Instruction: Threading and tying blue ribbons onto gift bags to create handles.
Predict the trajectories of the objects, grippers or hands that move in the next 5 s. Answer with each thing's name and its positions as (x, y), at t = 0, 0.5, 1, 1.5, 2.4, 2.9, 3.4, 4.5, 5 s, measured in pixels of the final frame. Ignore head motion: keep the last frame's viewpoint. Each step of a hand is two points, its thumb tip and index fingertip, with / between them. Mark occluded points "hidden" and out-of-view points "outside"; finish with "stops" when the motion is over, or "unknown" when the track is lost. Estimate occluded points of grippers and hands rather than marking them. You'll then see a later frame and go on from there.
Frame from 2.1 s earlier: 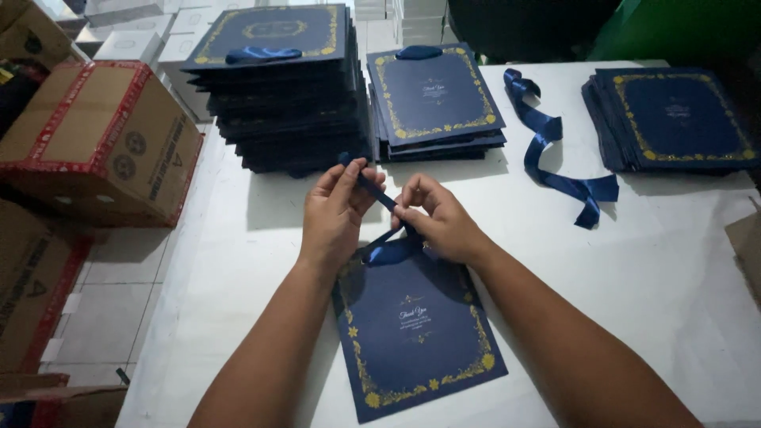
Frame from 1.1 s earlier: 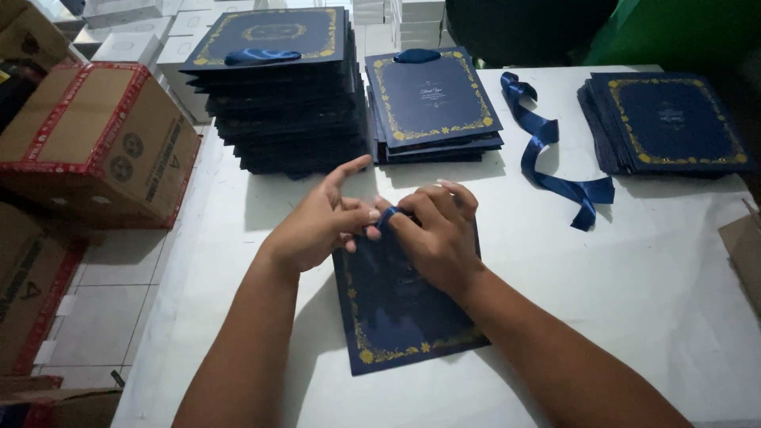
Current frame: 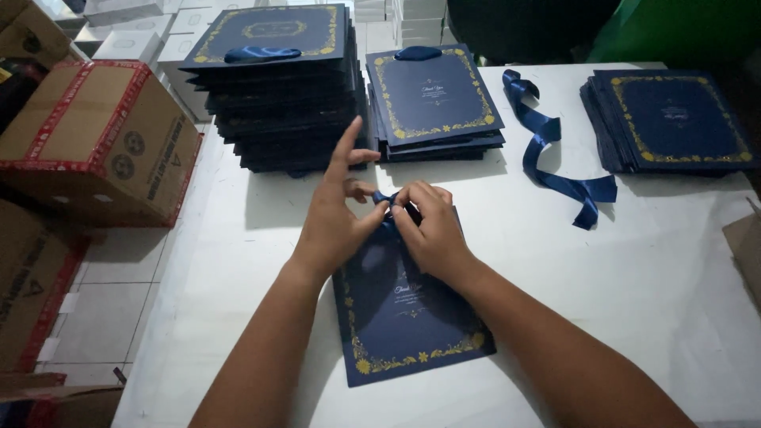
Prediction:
navy gift bag with gold border: (410, 297) (412, 292) (414, 294) (415, 301) (414, 306) (418, 310) (415, 312) (411, 321) (410, 319)
blue satin ribbon: (385, 204) (389, 201) (395, 214) (397, 217) (395, 210) (393, 197) (398, 199) (408, 194) (402, 215)
left hand: (388, 207)/(353, 121) (382, 202)/(363, 127) (393, 205)/(383, 132) (388, 196)/(361, 133) (392, 195)/(393, 189) (387, 185)/(390, 188) (393, 188)/(395, 191) (406, 207)/(414, 214) (405, 207)/(414, 209)
right hand: (394, 204)/(397, 213) (398, 201)/(394, 204) (396, 205)/(399, 169) (390, 204)/(388, 203) (400, 204)/(397, 197) (401, 195)/(396, 193) (405, 196)/(393, 209) (394, 206)/(399, 189) (404, 202)/(406, 196)

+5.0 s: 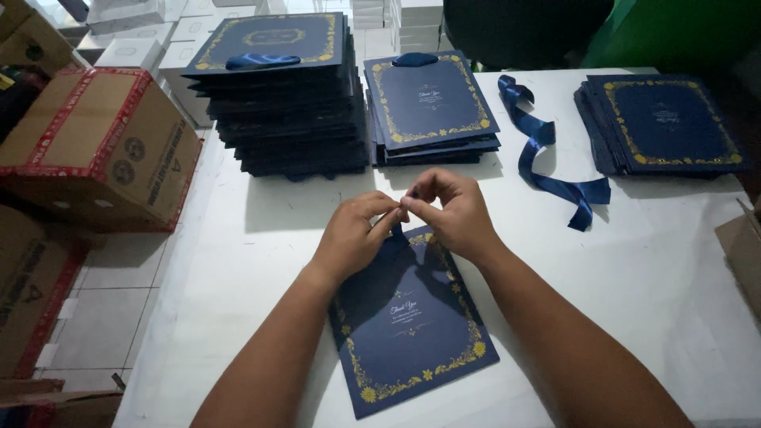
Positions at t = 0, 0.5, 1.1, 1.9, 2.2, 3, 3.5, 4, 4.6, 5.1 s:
navy gift bag with gold border: (408, 319) (408, 316) (475, 300) (490, 309) (502, 303) (485, 275) (455, 301) (461, 297) (444, 306) (454, 299)
blue satin ribbon: (400, 216) (400, 207) (537, 194) (479, 324) (494, 340) (492, 277) (485, 337) (489, 311) (475, 350) (464, 344)
left hand: (402, 209)/(411, 211) (405, 207)/(409, 210) (441, 298)/(422, 285) (501, 401)/(470, 312) (471, 316)/(475, 302) (438, 291)/(434, 293) (459, 363)/(443, 286) (441, 339)/(436, 277) (457, 378)/(444, 271) (435, 309)/(438, 291)
right hand: (401, 204)/(403, 198) (408, 194)/(407, 186) (584, 124)/(670, 92) (499, 422)/(491, 310) outside/(503, 340) (514, 289)/(534, 261) (486, 366)/(502, 309) (614, 286)/(610, 163) (466, 403)/(451, 271) (466, 401)/(486, 317)

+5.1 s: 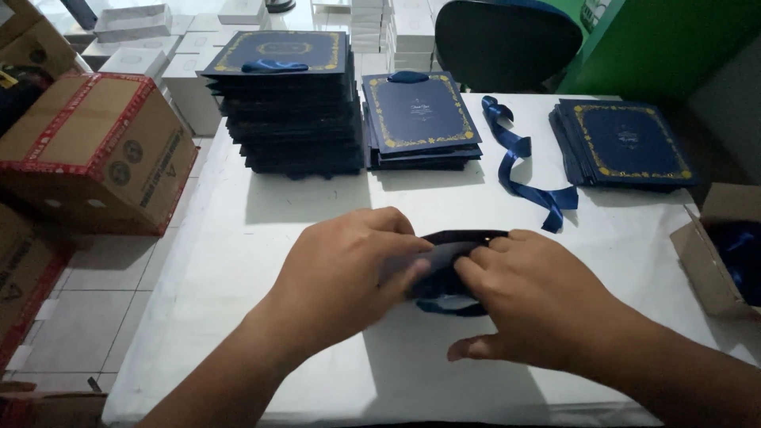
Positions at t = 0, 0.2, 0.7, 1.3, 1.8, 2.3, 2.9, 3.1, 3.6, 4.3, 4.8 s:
navy gift bag with gold border: (442, 264) (444, 281) (445, 234) (474, 213) (446, 289) (438, 302) stops
blue satin ribbon: (449, 306) (451, 333) (472, 246) (419, 194) hidden hidden hidden hidden hidden hidden hidden
blue satin ribbon: hidden hidden hidden hidden hidden (528, 163) (486, 213) (481, 246) (558, 246) (533, 237) (534, 238)
left hand: (426, 265)/(428, 255) (421, 321)/(433, 263) (443, 266)/(423, 237) (395, 192)/(339, 121) (468, 275)/(442, 213) (453, 307)/(457, 239) (445, 297)/(449, 214) (435, 276)/(437, 249) (434, 252)/(421, 256) (421, 221)/(420, 231) (425, 232)/(426, 223)
right hand: (451, 362)/(470, 290) (455, 386)/(490, 313) (514, 322)/(551, 186) (528, 263)/(525, 233) (466, 246)/(478, 255) (523, 180)/(539, 182) (456, 279)/(448, 285) (502, 250)/(483, 248) (483, 248)/(464, 203) (421, 237)/(420, 226) (429, 234)/(425, 234)

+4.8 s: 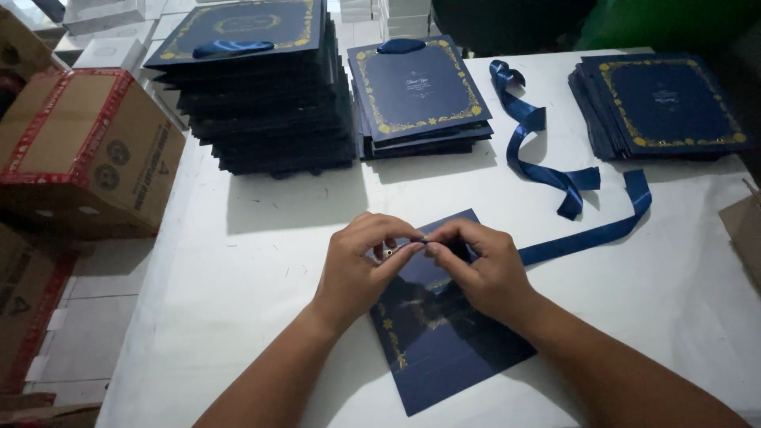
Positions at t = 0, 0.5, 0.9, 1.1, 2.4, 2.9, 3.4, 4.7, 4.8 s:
navy gift bag with gold border: (442, 311) (442, 311) (442, 311) (442, 311) (442, 311) (442, 311) (448, 308) (441, 334) (440, 334)
blue satin ribbon: (559, 246) (565, 248) (563, 247) (560, 246) (559, 244) (561, 244) (599, 251) (592, 267) (594, 269)
left hand: (423, 243)/(423, 232) (419, 246)/(425, 237) (416, 247)/(424, 238) (412, 251)/(421, 242) (415, 242)/(420, 237) (412, 234)/(415, 231) (420, 233)/(423, 211) (425, 264)/(434, 238) (424, 263)/(432, 237)
right hand: (428, 244)/(424, 243) (434, 243)/(429, 237) (433, 249)/(425, 241) (430, 253)/(418, 242) (430, 242)/(426, 243) (439, 237)/(434, 237) (457, 230)/(461, 227) (429, 257)/(437, 260) (430, 256)/(434, 257)

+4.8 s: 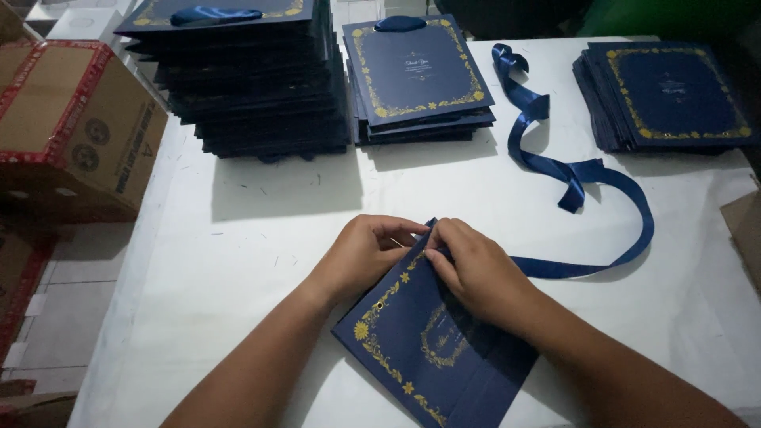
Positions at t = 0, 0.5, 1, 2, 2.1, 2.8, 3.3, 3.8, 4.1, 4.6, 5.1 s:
navy gift bag with gold border: (438, 333) (442, 332) (428, 339) (429, 339) (429, 337) (470, 352) stops
blue satin ribbon: (601, 267) (607, 267) (580, 268) (586, 266) (586, 265) (379, 168) (329, 197) (427, 265) (440, 252) (433, 247) (434, 252)
left hand: (422, 258)/(430, 230) (416, 250)/(422, 221) (361, 205)/(365, 181) (398, 235)/(398, 229) (396, 236)/(398, 228) (323, 174)/(339, 178) (201, 140)/(227, 128) (458, 256)/(462, 238) (446, 241)/(441, 215) (421, 237)/(427, 227) (425, 236)/(430, 226)
right hand: (427, 250)/(432, 252) (422, 249)/(435, 235) (429, 272)/(427, 225) (443, 275)/(436, 258) (445, 282)/(442, 260) (449, 226)/(480, 199) (421, 231)/(419, 216) (437, 256)/(432, 190) (440, 249)/(443, 216) (442, 235)/(435, 225) (441, 233)/(435, 232)

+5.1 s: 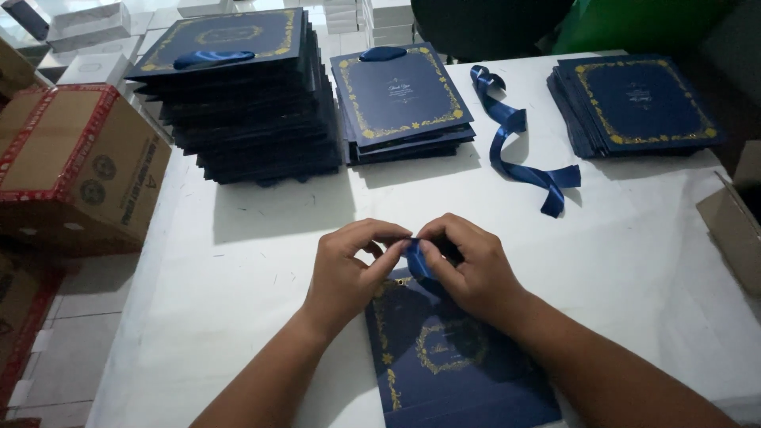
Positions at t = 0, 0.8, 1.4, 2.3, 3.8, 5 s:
navy gift bag with gold border: (455, 347) (455, 347) (455, 347) (457, 356) (451, 325) (446, 358)
blue satin ribbon: (417, 258) (420, 265) (418, 259) (538, 228) (484, 214) (354, 254)
left hand: (408, 243)/(412, 233) (407, 252)/(414, 245) (411, 248)/(410, 235) (406, 284)/(395, 290) (402, 281)/(412, 267) (321, 205)/(321, 190)
right hand: (422, 240)/(418, 239) (420, 243)/(416, 244) (421, 238)/(418, 239) (743, 111)/(724, 123) (410, 286)/(411, 285) (376, 314)/(402, 266)

